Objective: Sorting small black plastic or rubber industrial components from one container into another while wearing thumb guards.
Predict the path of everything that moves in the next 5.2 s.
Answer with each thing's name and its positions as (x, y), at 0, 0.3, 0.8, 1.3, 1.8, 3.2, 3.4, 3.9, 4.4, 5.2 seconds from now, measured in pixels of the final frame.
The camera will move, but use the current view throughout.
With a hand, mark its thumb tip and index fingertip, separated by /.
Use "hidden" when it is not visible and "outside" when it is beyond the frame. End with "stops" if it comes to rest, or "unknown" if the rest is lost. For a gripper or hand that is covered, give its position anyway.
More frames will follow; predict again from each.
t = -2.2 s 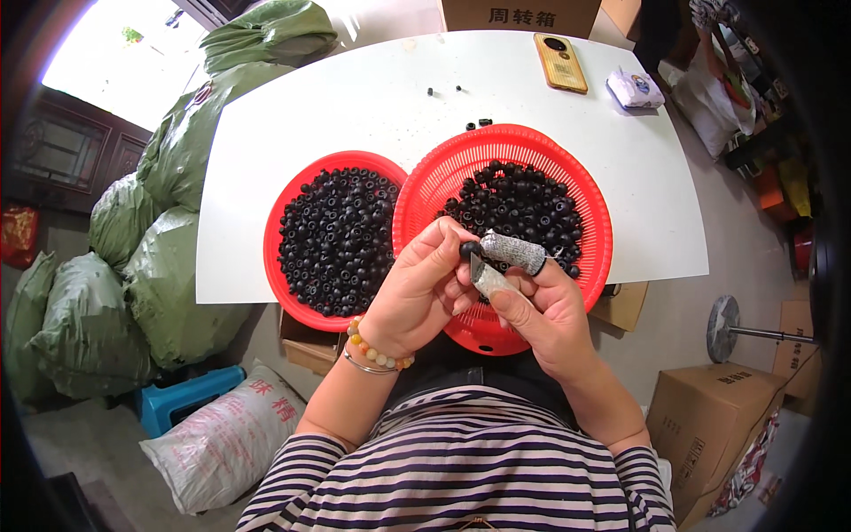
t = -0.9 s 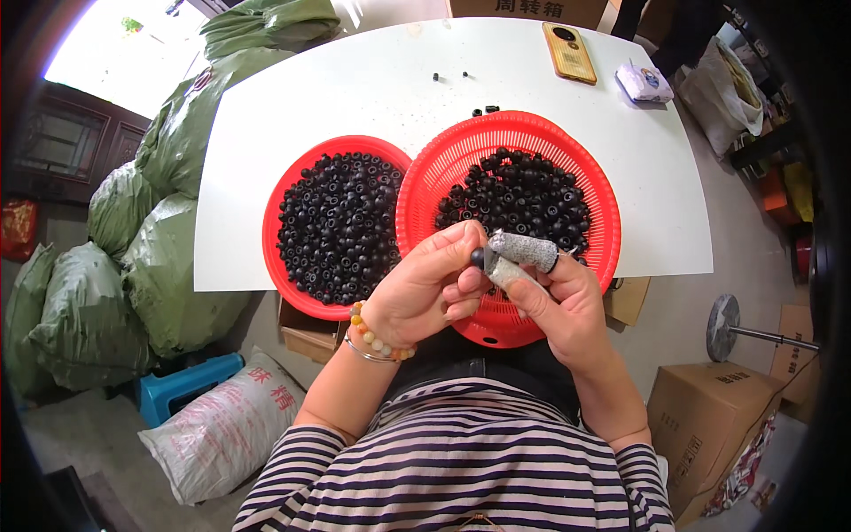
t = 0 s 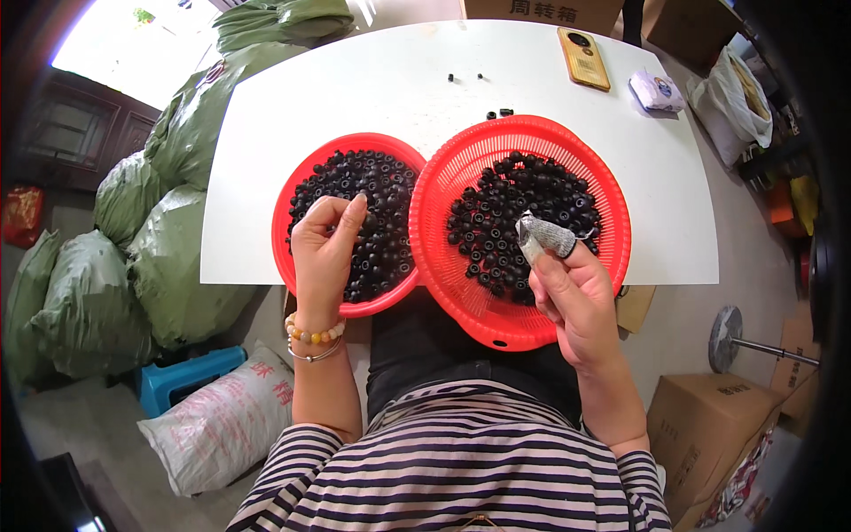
small blade with tape-wrapped handle: (531, 247) (529, 247) (534, 247) (533, 247) (529, 247) (515, 273) (509, 273) (508, 272) (519, 266) (503, 278)
small black rounded cap: hidden hidden hidden hidden (506, 327) (485, 235) (492, 240) (495, 246) (488, 244) (486, 253)
left hand: (363, 201)/(367, 217) (380, 207)/(376, 214) (505, 282)/(490, 277) (510, 292)/(485, 290) (511, 341)/(505, 324) (469, 236)/(481, 219) (478, 240)/(484, 226) (481, 246)/(487, 235) (475, 239)/(485, 232) (470, 233)/(481, 237)
right hand: (545, 260)/(533, 248) (544, 258)/(531, 242) (545, 258)/(532, 235) (547, 259)/(534, 238) (543, 256)/(530, 243) (528, 289)/(519, 240) (522, 293)/(515, 240) (522, 293)/(510, 246) (532, 288)/(517, 246) (520, 299)/(507, 249)

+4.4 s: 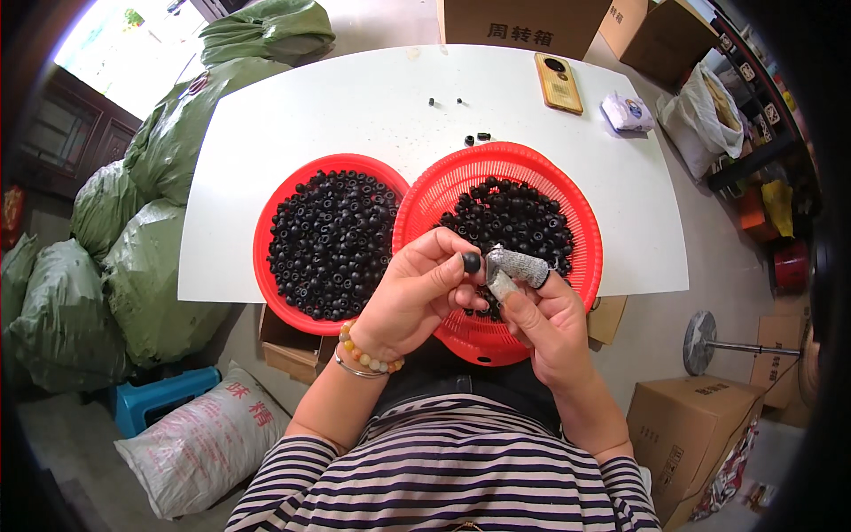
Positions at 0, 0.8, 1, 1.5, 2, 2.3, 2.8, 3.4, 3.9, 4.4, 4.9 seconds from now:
small blade with tape-wrapped handle: (500, 282) (486, 293) (485, 299) (494, 297) (488, 299) (490, 296) (489, 293) (495, 285) (509, 266) (526, 257) (524, 260)
left hand: (459, 257)/(467, 251) (454, 252)/(463, 256) (456, 260)/(465, 261) (455, 245)/(461, 256) (457, 248)/(461, 260) (458, 248)/(461, 264) (458, 247)/(464, 256) (461, 245)/(466, 258) (345, 216)/(352, 217) (478, 305)/(476, 297) (493, 316)/(464, 307)
right hand: (513, 302)/(498, 263) (502, 312)/(489, 267) (504, 313)/(486, 272) (508, 313)/(494, 268) (502, 318)/(488, 272) (506, 312)/(489, 276) (504, 312)/(493, 272) (511, 296)/(496, 267) (523, 278)/(507, 255) (541, 267)/(526, 258) (536, 270)/(524, 254)

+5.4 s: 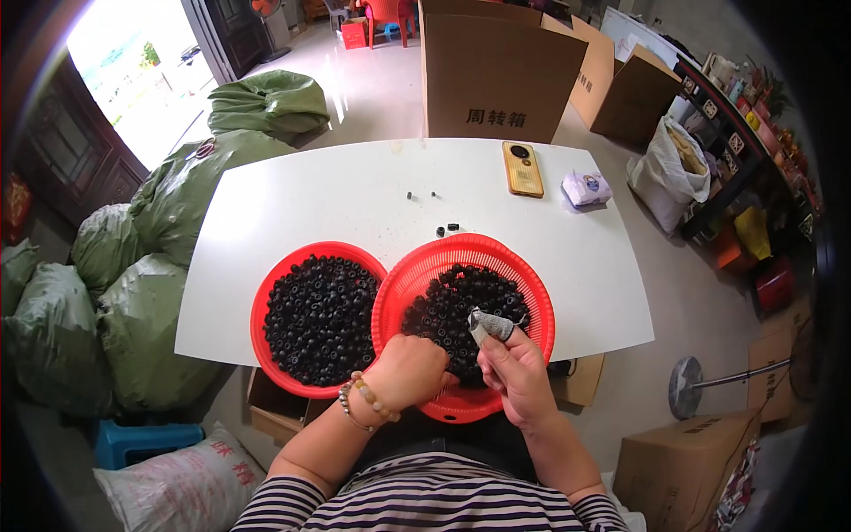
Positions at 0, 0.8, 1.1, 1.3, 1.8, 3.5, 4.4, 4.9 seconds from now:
small blade with tape-wrapped handle: (479, 332) (476, 333) (476, 331) (479, 332) (476, 344) (461, 350) (464, 349) (463, 358)
left hand: (451, 378)/(428, 374) (433, 368)/(425, 366) (429, 366)/(425, 363) (455, 359)/(456, 353) (436, 317)/(455, 315) (437, 326)/(452, 320) (441, 332)/(453, 322) (429, 321)/(450, 334)
right hand: (489, 340)/(479, 329) (488, 340)/(476, 327) (488, 340)/(476, 327) (491, 339)/(479, 326) (486, 354)/(474, 332) (471, 368)/(468, 333) stops

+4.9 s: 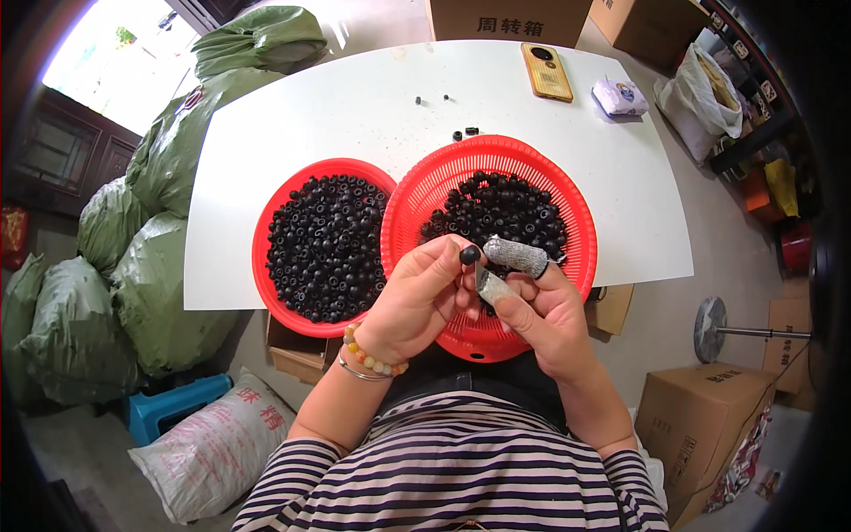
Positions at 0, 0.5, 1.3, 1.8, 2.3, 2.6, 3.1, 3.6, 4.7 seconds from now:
small blade with tape-wrapped handle: (492, 287) (491, 292) (490, 294) (498, 280) (509, 255) (506, 254) (515, 252) (515, 253) (489, 282)
small black rounded cap: (469, 254) (475, 270) (475, 268) (470, 268) (353, 225) hidden hidden hidden hidden
left hand: (448, 242)/(474, 257) (456, 247)/(475, 267) (457, 243)/(477, 268) (454, 239)/(472, 273) (338, 212)/(355, 236) (328, 214)/(330, 213) (467, 300)/(465, 296) (469, 291)/(470, 283) (453, 242)/(470, 238)
right hand: (507, 303)/(496, 258) (505, 309)/(495, 263) (505, 314)/(490, 263) (515, 291)/(498, 264) (524, 266)/(508, 244) (521, 265)/(505, 243) (531, 262)/(518, 255) (531, 262)/(516, 253) (507, 300)/(496, 258)

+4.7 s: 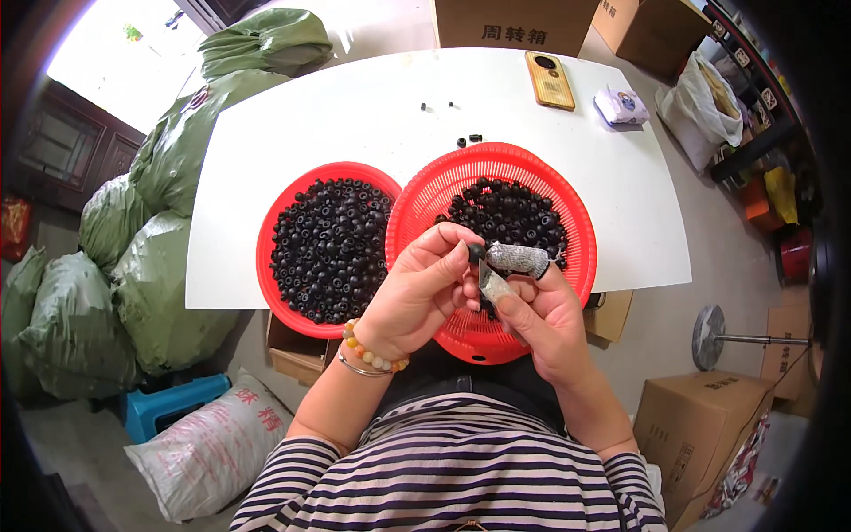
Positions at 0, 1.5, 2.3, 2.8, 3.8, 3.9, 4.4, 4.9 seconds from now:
left hand: (458, 245)/(474, 242) (464, 253)/(472, 247) (455, 246)/(465, 251) (456, 245)/(464, 249) (457, 245)/(465, 254) (458, 245)/(464, 257) (451, 238)/(462, 251) (453, 237)/(470, 256)

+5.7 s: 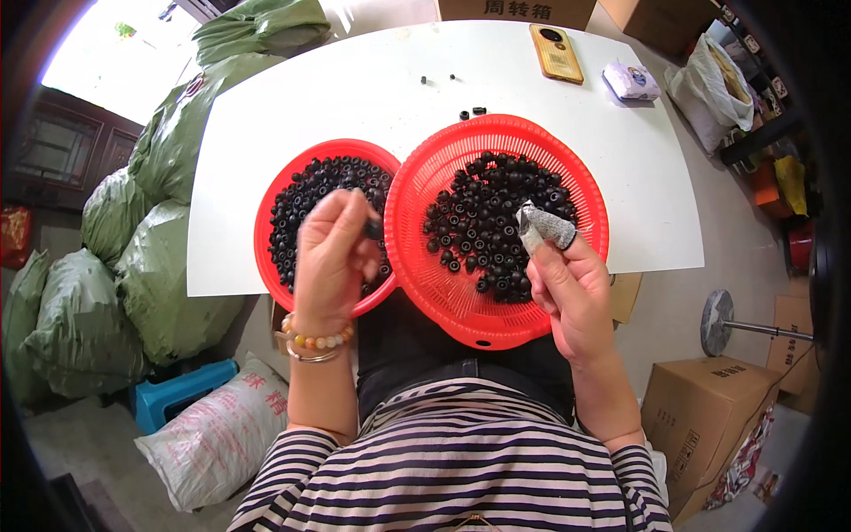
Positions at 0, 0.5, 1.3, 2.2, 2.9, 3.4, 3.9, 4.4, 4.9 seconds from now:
small blade with tape-wrapped handle: (531, 235) (536, 229) (535, 229) (478, 277) (482, 264) (491, 260) (481, 286) (484, 283) (517, 237)
small black rounded cap: hidden hidden hidden (455, 241) (464, 238) (459, 237) (461, 257) (458, 264) (445, 244)
left hand: (356, 197)/(371, 220) (466, 261)/(463, 258) (495, 284)/(497, 275) (440, 238)/(448, 226) (452, 236)/(456, 223) (444, 228)/(455, 225) (438, 225)/(454, 242) (446, 225)/(457, 252) (426, 207)/(439, 241)
right hand: (543, 251)/(528, 224) (551, 243)/(537, 233) (550, 239)/(536, 232) (496, 293)/(484, 244) (499, 284)/(486, 235) (506, 277)/(492, 237) (498, 303)/(482, 247) (501, 300)/(481, 259) (534, 249)/(520, 236)

